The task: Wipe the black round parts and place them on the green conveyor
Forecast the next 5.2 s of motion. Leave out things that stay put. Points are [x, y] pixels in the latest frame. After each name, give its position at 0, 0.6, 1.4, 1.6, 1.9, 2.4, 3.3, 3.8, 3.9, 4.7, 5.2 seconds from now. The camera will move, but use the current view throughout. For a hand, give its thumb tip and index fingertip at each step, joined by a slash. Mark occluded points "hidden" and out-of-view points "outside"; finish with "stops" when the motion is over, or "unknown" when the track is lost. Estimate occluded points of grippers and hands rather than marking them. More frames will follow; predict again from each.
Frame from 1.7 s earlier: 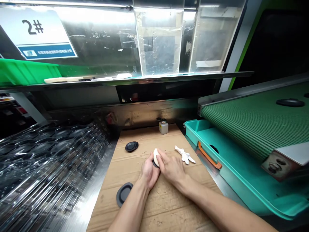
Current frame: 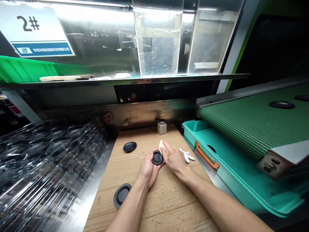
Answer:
cream half-round wiping sponge: [162, 147] [163, 159] [155, 156] [159, 151] [162, 150] [157, 159] [166, 153] [166, 153] [165, 152] stops
left hand: [154, 151]/[157, 149] [154, 151]/[158, 149] [154, 152]/[160, 150] [153, 152]/[160, 149] [153, 152]/[159, 149] [153, 152]/[159, 150] [150, 153]/[153, 149] [164, 162]/[155, 145] [165, 162]/[155, 144] [166, 161]/[156, 143] [167, 159]/[155, 142]
right hand: [163, 150]/[163, 142] [163, 157]/[159, 154] [160, 153]/[159, 146] [160, 153]/[159, 146] [162, 151]/[162, 144] [161, 155]/[159, 149] [168, 150]/[169, 150] stops

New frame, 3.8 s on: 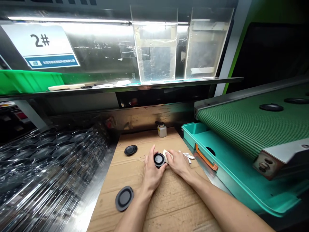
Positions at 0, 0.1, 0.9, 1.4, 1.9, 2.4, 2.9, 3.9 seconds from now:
black round plastic part: [159, 159] [158, 159] [159, 158] [160, 158] [160, 157] [159, 158] [160, 159] [128, 147]
left hand: [163, 164]/[154, 148] [164, 164]/[154, 147] [165, 163]/[155, 145] [166, 161]/[154, 145] [165, 161]/[156, 145] [165, 161]/[156, 145] [166, 161]/[159, 149] [131, 150]/[130, 139]

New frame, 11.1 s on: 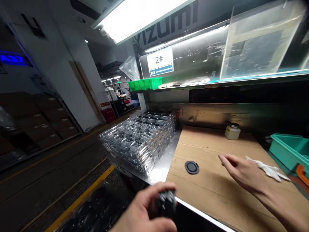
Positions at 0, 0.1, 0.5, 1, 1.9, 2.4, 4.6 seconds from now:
black round plastic part: hidden [139, 165] [129, 115] [133, 116] hidden hidden hidden
black round plastic part: hidden [143, 165] [131, 116] [134, 117] [146, 118] hidden hidden

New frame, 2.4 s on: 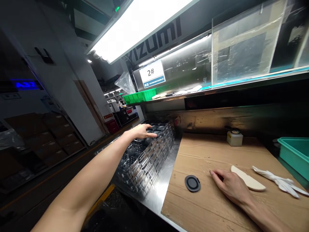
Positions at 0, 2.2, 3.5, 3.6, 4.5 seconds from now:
black round plastic part: hidden [276, 155] [220, 163] [220, 162] [224, 161]
cream half-round wiping sponge: [248, 179] hidden [226, 159] [226, 161] [237, 166]
left hand: [156, 136]/[152, 127] [292, 145]/[272, 150] [219, 155]/[226, 156] stops

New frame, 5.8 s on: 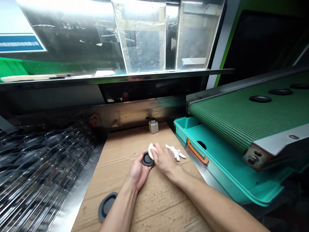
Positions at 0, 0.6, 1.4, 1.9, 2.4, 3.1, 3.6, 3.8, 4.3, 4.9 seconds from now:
cream half-round wiping sponge: [152, 151] [148, 157] [153, 167] [155, 160] [148, 166] [156, 147] [147, 149] [148, 158] [152, 158] [158, 156]
right hand: [151, 154]/[153, 151] [151, 154]/[153, 149] [152, 161]/[150, 161] [153, 155]/[151, 156] [151, 157]/[149, 156] [157, 145]/[157, 143] [149, 153]/[150, 146] [150, 156]/[150, 150] [152, 154]/[151, 152] [156, 154]/[156, 153]

